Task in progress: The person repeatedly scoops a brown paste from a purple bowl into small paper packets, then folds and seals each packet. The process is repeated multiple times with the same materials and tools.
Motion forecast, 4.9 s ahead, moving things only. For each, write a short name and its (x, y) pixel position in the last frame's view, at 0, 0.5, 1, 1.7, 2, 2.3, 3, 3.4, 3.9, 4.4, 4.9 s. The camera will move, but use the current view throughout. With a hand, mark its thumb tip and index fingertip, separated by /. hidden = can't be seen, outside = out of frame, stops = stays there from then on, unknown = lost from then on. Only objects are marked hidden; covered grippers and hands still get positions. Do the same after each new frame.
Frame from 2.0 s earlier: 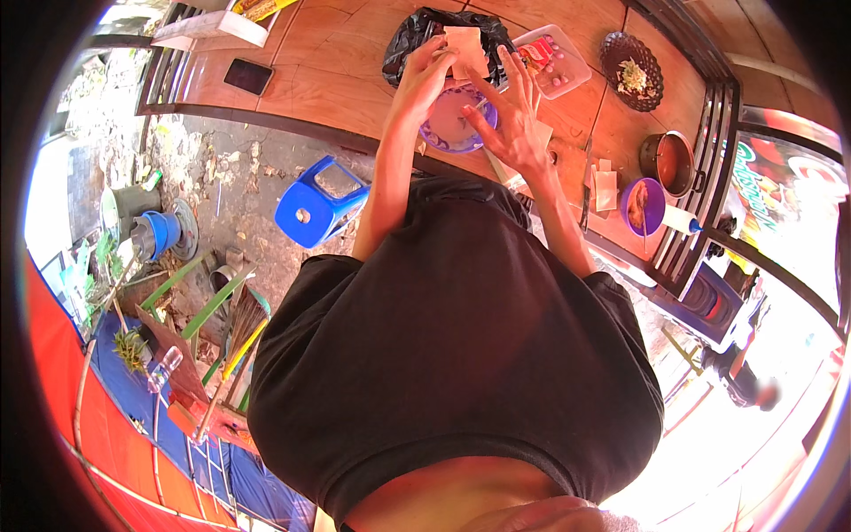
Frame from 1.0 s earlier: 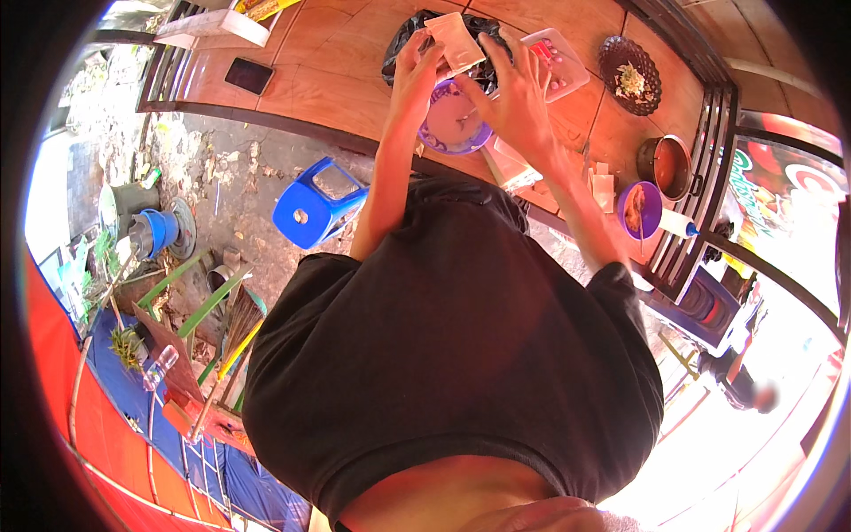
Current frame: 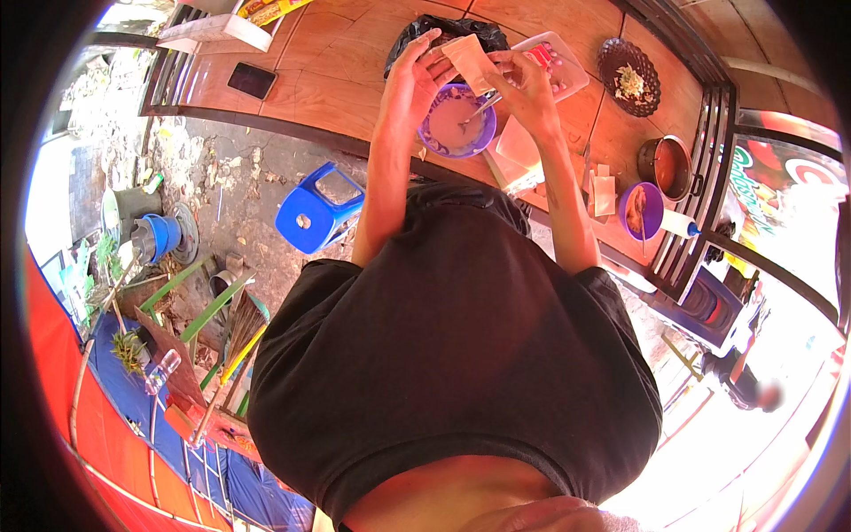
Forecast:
left hand: (421, 41)/(442, 33) (455, 59)/(466, 54) (464, 65)/(466, 50) (463, 62)/(470, 48) (464, 64)/(470, 49) (464, 64)/(469, 50) (461, 64)/(471, 51) (463, 66)/(473, 54) (460, 66)/(471, 56) (463, 68)/(475, 58) (470, 67)/(477, 47)
right hand: (486, 73)/(488, 59) (496, 60)/(487, 45) (480, 77)/(497, 40) (465, 82)/(486, 41) (449, 93)/(467, 46) (461, 83)/(480, 41) (482, 72)/(501, 41) (470, 81)/(477, 41) (466, 92)/(469, 47) (502, 63)/(501, 52) (500, 65)/(497, 56)

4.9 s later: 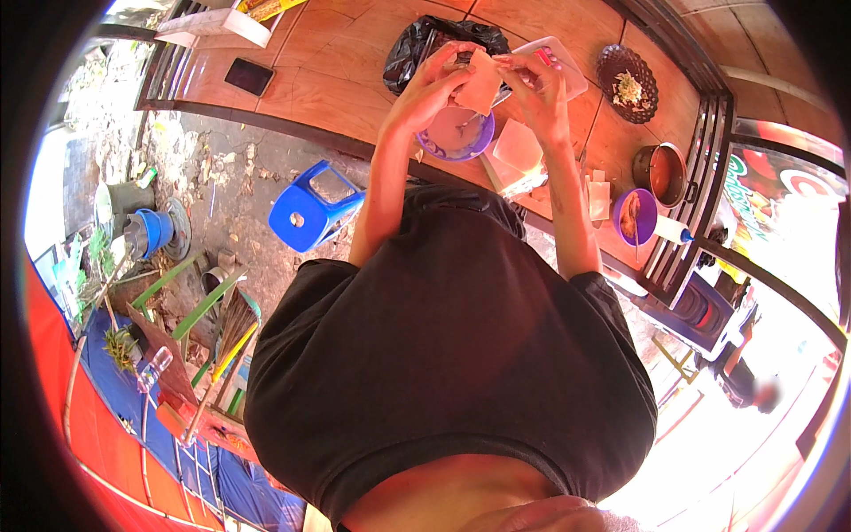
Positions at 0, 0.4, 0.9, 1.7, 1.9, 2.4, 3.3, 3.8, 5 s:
left hand: (472, 71)/(480, 51) (472, 61)/(475, 64) (478, 70)/(481, 70) (485, 78)/(477, 84) (483, 76)/(481, 82) (483, 76)/(477, 74) (484, 77)/(477, 81) (477, 65)/(478, 74) (465, 60)/(477, 62)
right hand: (501, 70)/(499, 60) (498, 80)/(493, 67) (494, 81)/(493, 72) (495, 85)/(495, 81) (498, 85)/(497, 79) (508, 83)/(494, 74) (499, 79)/(493, 73) (503, 79)/(499, 73) (507, 74)/(501, 62)

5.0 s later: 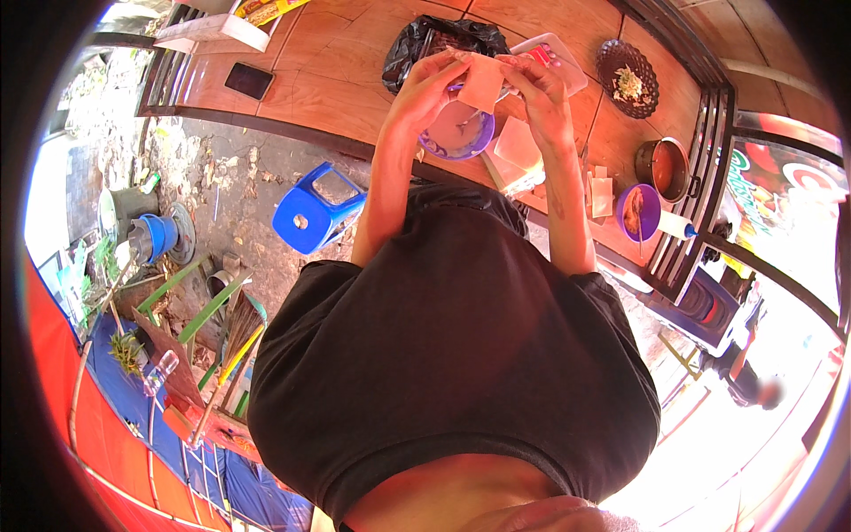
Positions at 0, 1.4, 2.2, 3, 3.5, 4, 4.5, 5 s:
folded pale wrapper packet: (481, 82) outside outside outside hidden hidden hidden hidden
left hand: (463, 59)/(474, 60) outside outside outside (449, 63)/(452, 60) (513, 138)/(509, 111) (520, 138)/(512, 122) (512, 144)/(516, 126)
right hand: (505, 72)/(498, 60) (541, 144)/(536, 134) (539, 148)/(534, 141) (535, 130)/(532, 118) (550, 177)/(549, 161) (620, 201)/(621, 190) (595, 224)/(594, 209) (631, 224)/(638, 225)

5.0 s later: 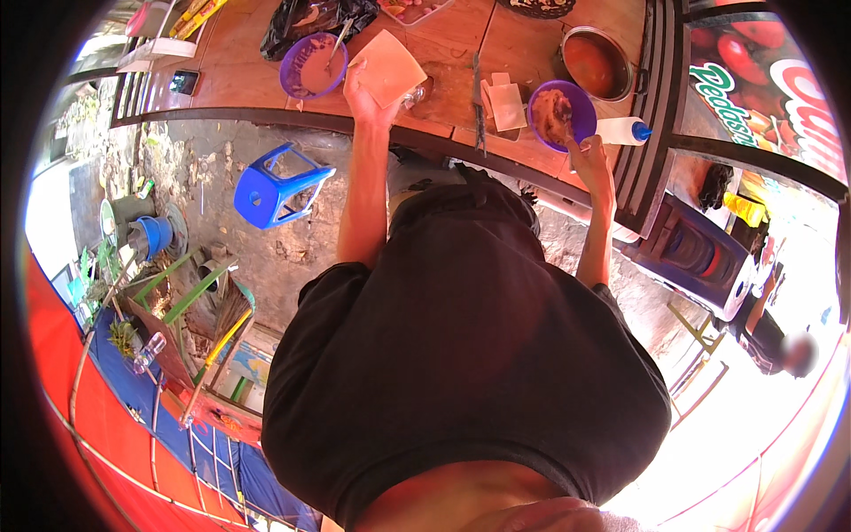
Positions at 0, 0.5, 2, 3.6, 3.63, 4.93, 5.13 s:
pale square wrapper sheet: (387, 68) (478, 81) (510, 124) (505, 131) (505, 131) (501, 119) (497, 107)
metal spoon: (569, 134) (568, 129) (564, 152) (568, 154) (567, 154) (555, 141) (519, 124)
left hand: (362, 65)/(371, 49) (459, 65)/(477, 56) (509, 103)/(520, 106) (501, 103)/(518, 114) (501, 104)/(518, 114) (494, 90)/(514, 101) (480, 73)/(516, 86)
right hand: (566, 138)/(582, 142) (569, 139)/(572, 137) (568, 161)/(564, 141) (575, 180)/(575, 153) (574, 181)/(573, 153) (565, 162)/(558, 146) (538, 149)/(532, 126)

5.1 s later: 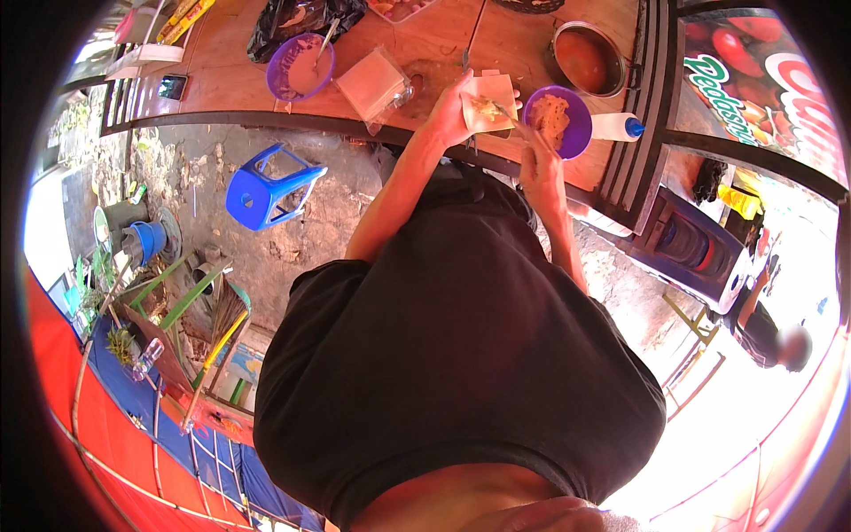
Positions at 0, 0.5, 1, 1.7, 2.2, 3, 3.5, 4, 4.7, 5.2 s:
pale square wrapper sheet: (488, 104) (483, 91) (474, 70) (465, 66) (470, 67) (461, 75) (452, 70) stops
metal spoon: (511, 121) (520, 103) (498, 96) (490, 80) (476, 88) (470, 105) (495, 88) (487, 100) (493, 105) (502, 84)
left hand: (471, 70)/(507, 82) (459, 57)/(500, 60) (441, 36)/(490, 35) (424, 40)/(473, 30) (429, 43)/(471, 29) (420, 55)/(460, 41) (411, 49)/(458, 36) (417, 45)/(467, 42) stops
right hand: (530, 146)/(524, 124) (529, 133)/(524, 107) (525, 126)/(512, 106) (507, 103)/(502, 84) (491, 114)/(484, 95) (487, 120)/(475, 107) (515, 115)/(508, 91) (512, 123)/(513, 118) (522, 125)/(519, 114) (529, 109)/(523, 94)

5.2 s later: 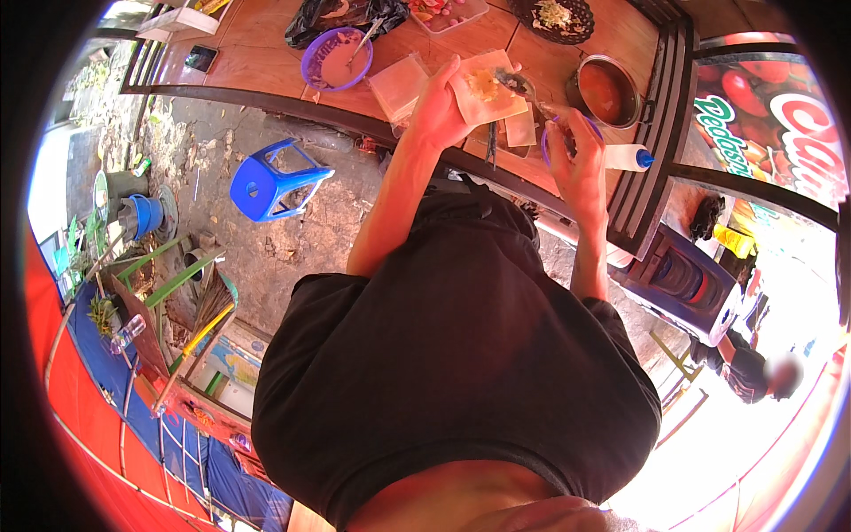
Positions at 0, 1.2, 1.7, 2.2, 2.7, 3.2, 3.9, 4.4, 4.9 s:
pale square wrapper sheet: (487, 88) (472, 77) (466, 79) (411, 77) (269, 69) (282, 37) (333, 16) (326, 6) (330, 4)
metal spoon: (535, 101) hidden (573, 166) (571, 174) stops
left hand: (456, 54)/(501, 58) (434, 52)/(478, 45) (431, 54)/(472, 48) (372, 57)/(415, 42) (237, 74)/(264, 46) (250, 34)/(285, 13) outside outside outside
right hand: (555, 127)/(551, 113) (549, 138)/(538, 122) (576, 177)/(579, 171) (574, 156)/(578, 149) (387, 42)/(393, 42) (362, 51)/(365, 44) outside outside (304, 5)/outside

